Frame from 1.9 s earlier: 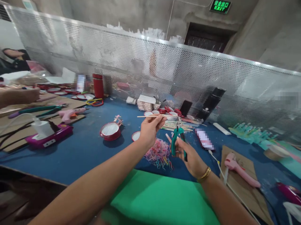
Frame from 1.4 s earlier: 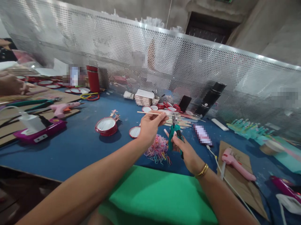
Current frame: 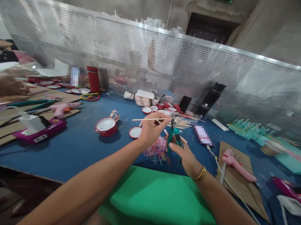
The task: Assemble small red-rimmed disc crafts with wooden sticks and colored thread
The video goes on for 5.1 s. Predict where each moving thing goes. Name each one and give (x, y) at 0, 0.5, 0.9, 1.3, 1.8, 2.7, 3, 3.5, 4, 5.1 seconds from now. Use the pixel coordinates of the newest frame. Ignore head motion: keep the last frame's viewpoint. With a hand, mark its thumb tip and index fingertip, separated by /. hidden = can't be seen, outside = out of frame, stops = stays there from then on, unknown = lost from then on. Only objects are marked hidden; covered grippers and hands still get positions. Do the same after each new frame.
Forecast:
green-handled cutting pliers: (174, 134) (173, 134) (174, 134) (174, 135) (173, 135) (174, 135) (173, 135) (197, 134) (193, 153) (193, 153)
long thin wooden stick: (152, 119) (152, 118) (153, 119) (153, 118) (153, 119) (152, 119) (153, 118) (147, 113) (154, 118) (163, 123)
left hand: (171, 119)/(171, 120) (172, 119)/(172, 121) (172, 120)/(172, 120) (172, 119)/(172, 120) (171, 120)/(171, 122) (170, 119)/(170, 122) (170, 119)/(168, 122) (166, 114)/(162, 120) (171, 121)/(166, 124) (182, 130)/(178, 134)
right hand: (169, 143)/(166, 139) (168, 143)/(165, 137) (169, 142)/(165, 136) (170, 141)/(166, 139) (169, 141)/(165, 137) (168, 141)/(165, 138) (167, 143)/(163, 139) (193, 135)/(200, 139) (188, 141)/(198, 145) (183, 132)/(181, 138)

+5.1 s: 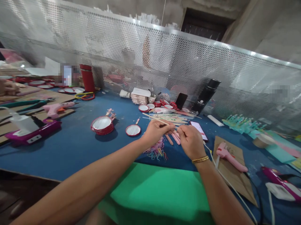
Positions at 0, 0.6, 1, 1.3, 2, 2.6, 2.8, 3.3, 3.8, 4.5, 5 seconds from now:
long thin wooden stick: (159, 120) (175, 131) (176, 135) (171, 147) stops
short wooden stick piece: hidden hidden hidden hidden hidden hidden hidden hidden hidden (162, 118) (168, 126)
left hand: (177, 126)/(174, 130) (181, 146)/(174, 150) (178, 138)/(170, 145) (167, 122)/(161, 131) (158, 115)/(155, 123) (157, 115)/(155, 123) (157, 115)/(155, 123) (157, 114)/(155, 123) (158, 115)/(155, 123) (164, 121)/(165, 115) (166, 127)/(169, 124)
right hand: (179, 129)/(177, 134) (177, 130)/(178, 138) (172, 136)/(176, 143) (176, 134)/(177, 139) (182, 126)/(181, 129) (180, 127)/(179, 128) (178, 127)/(179, 129) (168, 125)/(171, 125) (167, 127)/(170, 126) (170, 117)/(170, 111) (167, 122)/(167, 119)

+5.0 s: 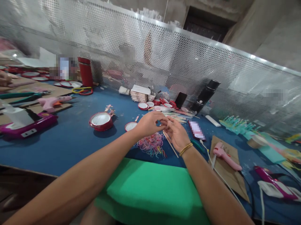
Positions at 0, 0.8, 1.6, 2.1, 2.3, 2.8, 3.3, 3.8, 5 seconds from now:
pink hot glue gun: (224, 156) (224, 156) (227, 156) (235, 148) (251, 137) (188, 134) (182, 137) stops
short wooden stick piece: (167, 124) (166, 121) (166, 121) (164, 119) (161, 118) (159, 118) (160, 120) stops
left hand: (166, 125)/(169, 122) (166, 125)/(165, 121) (166, 124)/(165, 120) (164, 121)/(166, 119) (161, 120)/(163, 118) (157, 118)/(159, 117) (159, 122)/(160, 120) stops
right hand: (167, 120)/(167, 117) (196, 138)/(196, 137) (235, 158)/(235, 158) (232, 152)/(231, 150) (243, 141)/(235, 139) (194, 141)/(184, 136) (186, 147)/(181, 144) stops

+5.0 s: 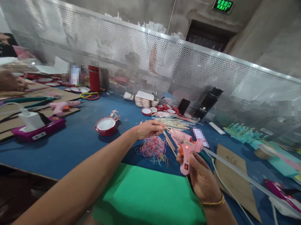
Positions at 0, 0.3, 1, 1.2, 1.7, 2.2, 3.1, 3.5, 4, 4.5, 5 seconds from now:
pink hot glue gun: (188, 146) (186, 147) (264, 165) (242, 169) (241, 176) stops
small red-rimmed disc with handle: (133, 133) (133, 133) (133, 133) (133, 133) (133, 133) (133, 133) (153, 141) (164, 145) (161, 149) stops
short wooden stick piece: (166, 128) (165, 128) (167, 129) (167, 131) (166, 133) (154, 117) (150, 114) (152, 119) (153, 122) stops
left hand: (163, 129)/(165, 128) (164, 129)/(165, 128) (165, 132)/(167, 131) (164, 133)/(166, 132) (162, 135)/(165, 134) (152, 120)/(154, 117) (146, 116)/(150, 114) (149, 121)/(152, 119) (151, 124)/(153, 121) stops
right hand: (189, 155)/(185, 151) (188, 155)/(183, 150) (261, 173)/(256, 164) (242, 171)/(238, 166) (235, 159)/(234, 150) (156, 141)/(153, 139) unknown

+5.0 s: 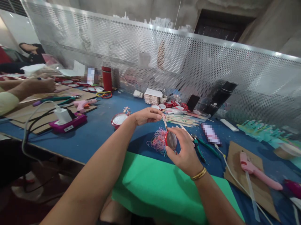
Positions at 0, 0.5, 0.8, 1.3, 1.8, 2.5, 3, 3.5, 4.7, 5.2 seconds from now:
small red-rimmed disc with handle: (171, 140) (171, 140) (172, 139) (173, 136) (173, 136) (173, 136) (173, 136) (175, 135) (171, 120) (174, 118)
short wooden stick piece: (163, 116) (163, 116) (163, 115) (169, 113) (171, 114) (171, 114) (171, 115) (174, 114) (172, 105) (179, 105)
left hand: (161, 119)/(163, 117) (161, 118)/(163, 116) (161, 116)/(164, 115) (168, 110)/(168, 114) (172, 111)/(169, 115) (174, 112)/(168, 116) (173, 113)/(168, 116) (171, 108)/(169, 114) (171, 121)/(168, 122) (174, 127)/(173, 111)
right hand: (169, 147)/(168, 130) (169, 146)/(168, 129) (169, 145)/(170, 128) (168, 141)/(176, 125) (168, 141)/(176, 125) (169, 140)/(176, 125) (169, 140)/(176, 125) (171, 138)/(179, 124) (178, 121)/(175, 122) (179, 120)/(176, 123)

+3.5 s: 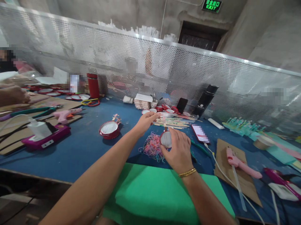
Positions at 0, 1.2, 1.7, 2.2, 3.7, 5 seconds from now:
small red-rimmed disc with handle: (166, 139) (162, 125) (165, 122) (164, 118) (163, 123) (160, 125)
short wooden stick piece: (164, 119) (162, 110) (169, 109) (167, 106) (167, 109) (162, 111)
left hand: (161, 113)/(160, 119) (162, 126)/(159, 127) (165, 131)/(163, 116) (166, 127)/(165, 115) (166, 131)/(164, 116) (161, 124)/(158, 118)
right hand: (163, 143)/(169, 128) (169, 125)/(166, 126) (170, 124)/(168, 127) (174, 119)/(169, 122) unknown

